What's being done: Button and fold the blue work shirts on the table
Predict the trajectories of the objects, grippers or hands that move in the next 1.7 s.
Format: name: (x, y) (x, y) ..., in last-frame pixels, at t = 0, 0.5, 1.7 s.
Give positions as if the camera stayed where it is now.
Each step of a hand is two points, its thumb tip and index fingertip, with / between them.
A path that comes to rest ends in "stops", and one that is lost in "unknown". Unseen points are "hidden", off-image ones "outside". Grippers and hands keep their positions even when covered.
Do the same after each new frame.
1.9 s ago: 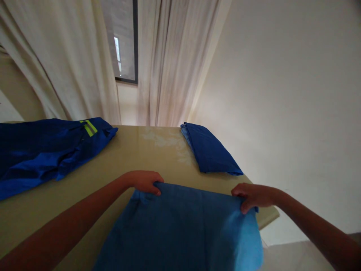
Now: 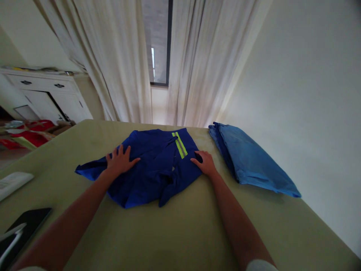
blue work shirt with reflective stripe: (152, 164) (154, 165) outside
left hand: (141, 157)/(133, 149) (118, 163)/(118, 164) (139, 223)/(142, 201)
right hand: (191, 159)/(194, 152) (231, 148)/(228, 146) outside/(274, 270)

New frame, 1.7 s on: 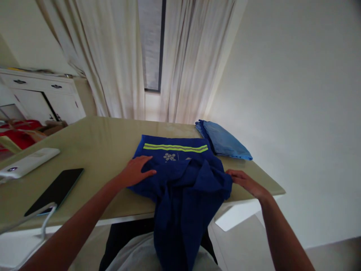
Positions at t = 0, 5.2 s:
blue work shirt with reflective stripe: (182, 179) (195, 166)
left hand: (153, 169)/(152, 162) (139, 155)/(141, 156)

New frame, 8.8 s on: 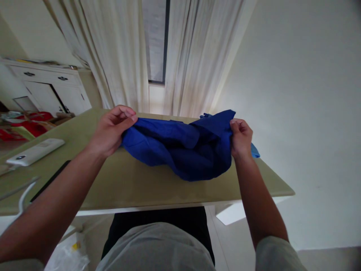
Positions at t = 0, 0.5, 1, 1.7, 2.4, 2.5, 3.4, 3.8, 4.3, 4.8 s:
blue work shirt with reflective stripe: (180, 147) (169, 171) (167, 170) (166, 170) (168, 170) (168, 171) (167, 170) (168, 174) (171, 172) (165, 159)
left hand: (138, 118)/(134, 116) (133, 202)/(134, 183) (135, 188)/(139, 185) (118, 186)/(126, 184) (115, 188)/(117, 188) (114, 189)/(115, 190) (134, 204)/(144, 202) (151, 210)/(150, 212) (171, 142)/(167, 135) (161, 133)/(157, 128)
right hand: (232, 120)/(230, 123) (212, 191)/(209, 171) (200, 189)/(204, 168) (226, 191)/(217, 178) (233, 196)/(229, 198) (232, 197)/(227, 198) (204, 205)/(197, 202) (201, 188)/(197, 181) (186, 142)/(187, 133) (204, 121)/(203, 122)

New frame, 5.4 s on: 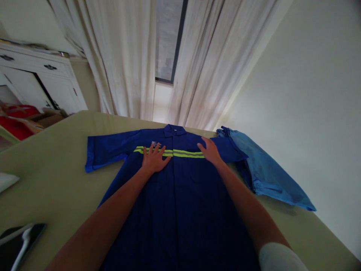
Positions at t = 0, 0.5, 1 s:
blue work shirt with reflective stripe: (175, 196) (173, 191) (171, 182)
right hand: (202, 144)/(204, 137) (195, 146)/(203, 143) (181, 135)/(180, 130)

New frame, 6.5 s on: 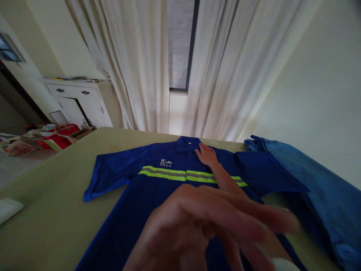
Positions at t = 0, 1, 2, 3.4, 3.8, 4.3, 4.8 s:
blue work shirt with reflective stripe: (164, 188) (186, 212) (188, 220) (188, 218) (188, 218) stops
right hand: (197, 150)/(199, 144) (202, 148)/(205, 145) (225, 162)/(220, 157) (243, 162)/(239, 156) (248, 162)/(250, 158) (270, 163)/(278, 160) (295, 166)/(295, 160)

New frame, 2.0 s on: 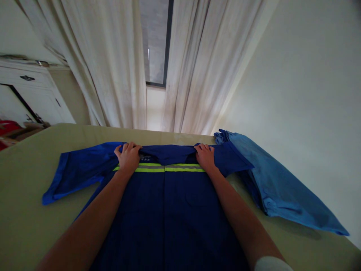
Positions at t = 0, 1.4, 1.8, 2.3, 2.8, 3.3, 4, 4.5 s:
left hand: (137, 151)/(142, 148) (128, 148)/(132, 145) (127, 149)/(132, 145) (128, 149)/(132, 145) (128, 149)/(132, 145) (132, 147)/(136, 144) (136, 147)/(134, 143) (134, 150)/(132, 142)
right hand: (197, 152)/(194, 148) (212, 151)/(209, 146) (216, 151)/(218, 148) (231, 150)/(236, 147) (246, 150)/(247, 146) (202, 150)/(198, 144) (172, 162)/(170, 150) (167, 166)/(166, 156)

